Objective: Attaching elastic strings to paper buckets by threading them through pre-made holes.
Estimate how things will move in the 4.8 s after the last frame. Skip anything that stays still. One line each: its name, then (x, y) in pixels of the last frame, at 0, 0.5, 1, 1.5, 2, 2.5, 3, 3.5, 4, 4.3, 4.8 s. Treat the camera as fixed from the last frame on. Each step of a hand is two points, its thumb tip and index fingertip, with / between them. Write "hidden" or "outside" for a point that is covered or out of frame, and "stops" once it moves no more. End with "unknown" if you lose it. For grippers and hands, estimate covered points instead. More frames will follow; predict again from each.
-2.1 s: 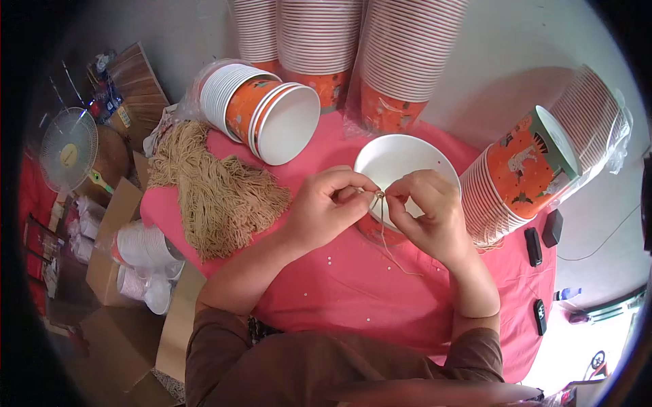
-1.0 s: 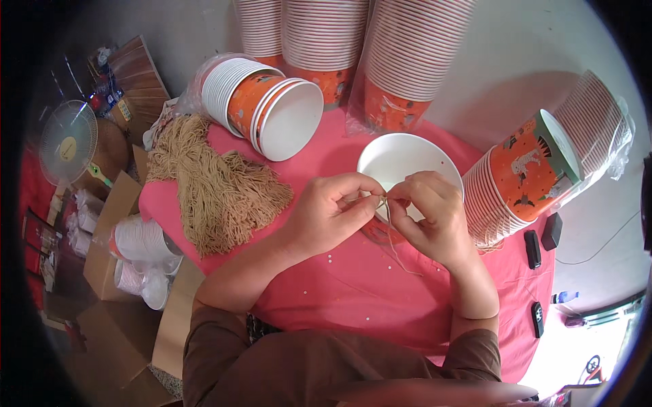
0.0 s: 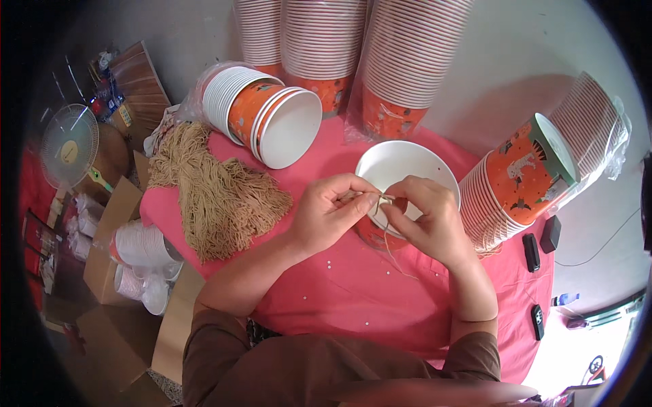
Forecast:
orange paper bucket: (404, 188) (404, 188) (404, 188) (404, 188) (404, 188) (386, 184) (379, 173) stops
tan elastic string: (385, 219) (392, 222) (391, 223) (423, 198) (436, 188) (409, 175) (408, 172) (417, 156) (357, 184) (348, 183) (351, 182)
left hand: (368, 198)/(377, 195) (375, 206)/(380, 195) (373, 211)/(375, 206) (367, 214)/(367, 208) (356, 207)/(359, 199) (342, 164)/(338, 158) (391, 243)/(404, 235) (364, 198)/(367, 203) (376, 216)/(381, 217) (377, 216)/(380, 219) (377, 216)/(377, 223)
right hand: (390, 206)/(394, 199) (395, 207)/(400, 203) (389, 212)/(396, 206) (426, 203)/(431, 196) (472, 175)/(480, 175) (450, 197)/(454, 169) (434, 196)/(434, 185) (433, 166)/(436, 146) (381, 238)/(374, 197) (390, 221)/(388, 211) (391, 222)/(388, 215)

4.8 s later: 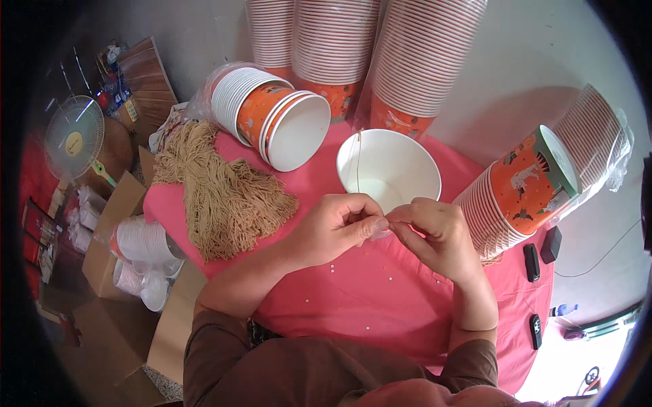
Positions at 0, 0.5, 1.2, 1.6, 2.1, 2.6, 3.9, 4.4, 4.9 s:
orange paper bucket: (387, 179) (387, 178) (422, 176) (430, 177) (433, 180) (432, 181) (409, 193) (410, 188) (406, 189)
tan elastic string: (359, 187) (362, 190) (396, 174) (415, 171) (421, 178) (422, 179) (397, 187) (410, 184) (401, 192)
left hand: (384, 222)/(383, 228) (386, 232)/(390, 210) (369, 217)/(377, 208) (365, 219)/(377, 213) (367, 221)/(378, 216) (366, 220)/(378, 213) (370, 204)/(376, 188) (381, 223)/(378, 214) (334, 162)/(333, 162)
right hand: (397, 228)/(394, 221) (426, 196)/(427, 190) (418, 219)/(419, 215) (416, 230)/(420, 228) (413, 235)/(414, 229) (410, 234)/(409, 229) (412, 235)/(404, 225) (395, 226)/(392, 221) (385, 229)/(385, 215)

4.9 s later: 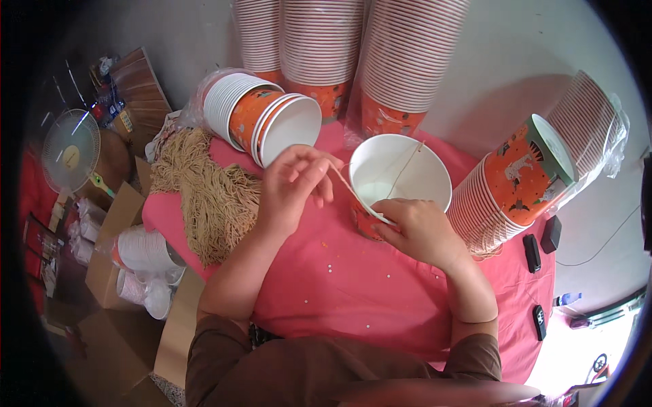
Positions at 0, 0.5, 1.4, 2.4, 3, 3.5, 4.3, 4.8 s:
tan elastic string: (391, 189) (394, 191) (359, 204) (349, 191) (347, 194) (341, 201) (388, 191) (383, 201)
left hand: (323, 163)/(322, 163) (350, 180)/(351, 184) (328, 188)/(327, 176) (305, 157)/(309, 160) (284, 146)/(289, 157) (298, 154)/(310, 155) (361, 211)/(360, 206) (360, 208)/(359, 205)
right hand: (379, 227)/(378, 213) (368, 223)/(382, 214) (369, 220)/(386, 218) (372, 221)/(389, 221) (371, 221)/(388, 220) (365, 226)/(385, 214) (376, 215)/(382, 206) (393, 207)/(378, 194)

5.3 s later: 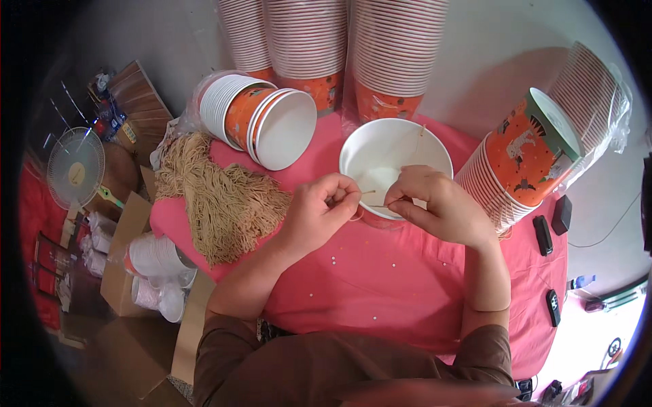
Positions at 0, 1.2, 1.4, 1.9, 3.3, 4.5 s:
tan elastic string: (383, 206) (375, 173) (372, 177) (384, 183) (392, 168) (401, 164)
left hand: (355, 197)/(353, 196) (362, 197)/(365, 198) (365, 201)/(370, 203) (361, 200)/(367, 197) (365, 208)/(364, 202) (353, 198)/(358, 200)
right hand: (398, 208)/(393, 205) (383, 200)/(377, 183) (380, 209)/(374, 192) (401, 193)/(404, 183) (377, 205)/(380, 204) (370, 211)/(367, 195)

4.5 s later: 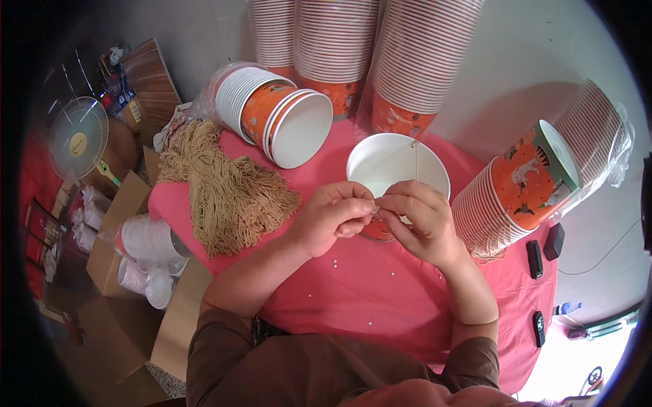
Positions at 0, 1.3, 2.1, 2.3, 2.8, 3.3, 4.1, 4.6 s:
orange paper bucket: (395, 182) (395, 182) (395, 182) (395, 182) (395, 182) (395, 182) (387, 199) (497, 167)
tan elastic string: (416, 177) (395, 196) (382, 208) (393, 201) (422, 182) (426, 179) (390, 160) hidden
left hand: (367, 204)/(371, 207) (365, 205)/(364, 204) (371, 212)/(372, 205) (367, 213)/(366, 207) (367, 219)/(365, 216) (374, 233)/(373, 219) (335, 158)/(343, 157) (347, 164)/(355, 167)
right hand: (381, 219)/(382, 203) (404, 205)/(411, 196) (393, 223)/(394, 207) (408, 209)/(409, 198) (453, 165)/(459, 162) (452, 164)/(458, 160) (428, 244)/(435, 199) (571, 153)/(571, 129)

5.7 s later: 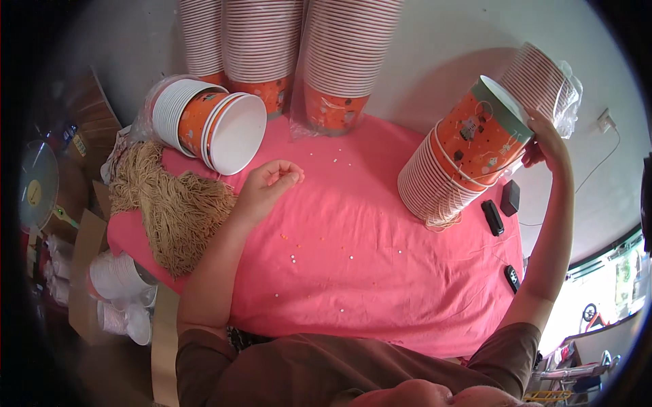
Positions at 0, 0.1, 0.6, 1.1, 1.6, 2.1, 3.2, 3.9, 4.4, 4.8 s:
orange paper bucket: (483, 132) (482, 134) (475, 135) (466, 138) stops
orange paper bucket: (235, 133) (235, 133) (235, 133) (231, 137) (247, 132) (261, 129) (298, 150) (273, 145) stops
nested orange paper buckets: (200, 123) (200, 123) (200, 123) (193, 126) (203, 124) (210, 124) (244, 129) (220, 124) (221, 120) (215, 126)
left hand: (295, 176)/(299, 174) (295, 176)/(299, 175) (299, 182)/(301, 179) (215, 146)/(207, 139) (233, 150)/(225, 151) (230, 148)/(222, 132) (257, 166)/(244, 158) (227, 157)/(214, 155) (242, 168)/(228, 119) (243, 181)/(253, 116)
right hand: (532, 121)/(523, 110) (530, 123)/(521, 111) (525, 124)/(516, 112) (483, 120)/(484, 104) (306, 199)/(310, 185) (310, 188)/(306, 159) (304, 199)/(310, 195) (296, 197)/(303, 194) (302, 192)/(303, 188) (304, 190)/(306, 186)

